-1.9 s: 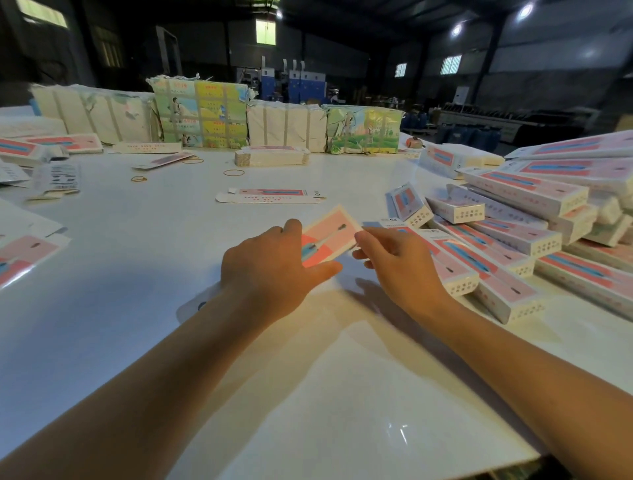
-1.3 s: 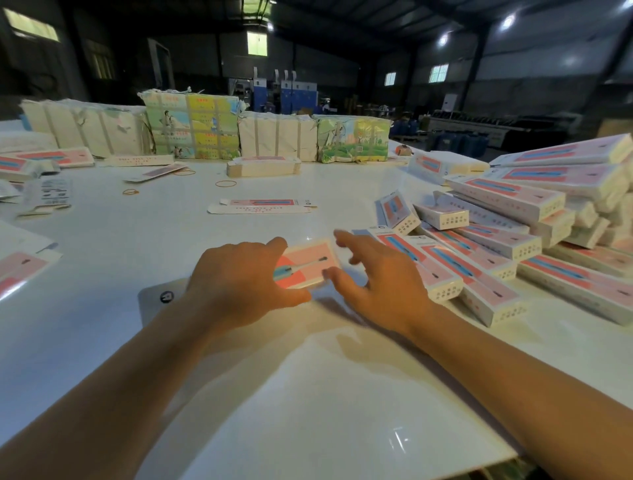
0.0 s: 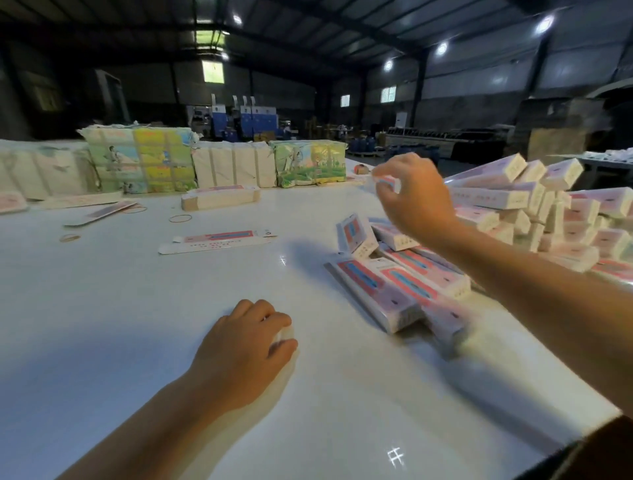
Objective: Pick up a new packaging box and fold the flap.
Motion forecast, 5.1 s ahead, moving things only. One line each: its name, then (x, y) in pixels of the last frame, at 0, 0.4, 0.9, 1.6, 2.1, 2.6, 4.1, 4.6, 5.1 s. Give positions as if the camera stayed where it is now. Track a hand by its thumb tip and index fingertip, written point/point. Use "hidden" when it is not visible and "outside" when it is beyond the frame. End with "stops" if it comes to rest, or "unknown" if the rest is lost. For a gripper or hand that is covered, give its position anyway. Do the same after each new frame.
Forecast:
pink and white packaging box: outside outside outside outside (151, 345) (197, 350) (209, 335) (206, 334) (202, 331)
left hand: (292, 334)/(297, 318) (290, 332)/(289, 322) outside outside (185, 278)/(187, 284) (213, 293)/(215, 299) (275, 319)/(228, 253) (264, 320)/(236, 280) (267, 306)/(227, 295)
right hand: (379, 177)/(371, 166) (291, 315)/(278, 313) (287, 316)/(276, 315) (296, 319)/(276, 324) (282, 309)/(279, 313) (295, 271)/(276, 278) (291, 286)/(275, 261) (277, 311)/(265, 293) (299, 272)/(294, 258)

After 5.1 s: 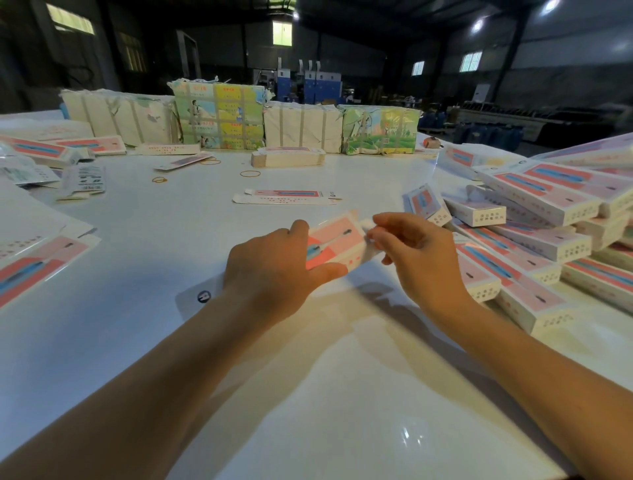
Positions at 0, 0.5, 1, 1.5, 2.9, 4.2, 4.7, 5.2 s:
pink and white packaging box: (302, 257) (305, 261) (305, 268) (308, 260) (304, 272) (298, 273) (292, 271) (296, 284)
left hand: (342, 256)/(304, 241) (346, 262)/(308, 238) (352, 274)/(319, 238) (361, 265)/(319, 233) (352, 274)/(317, 246) (352, 279)/(316, 247) (347, 258)/(312, 228) (339, 292)/(313, 261)
right hand: (375, 229)/(373, 214) (365, 244)/(367, 220) (368, 244)/(361, 245) (372, 226)/(398, 195) (367, 234)/(348, 238) (361, 239)/(349, 255) (363, 245)/(362, 273) (342, 293)/(328, 239)

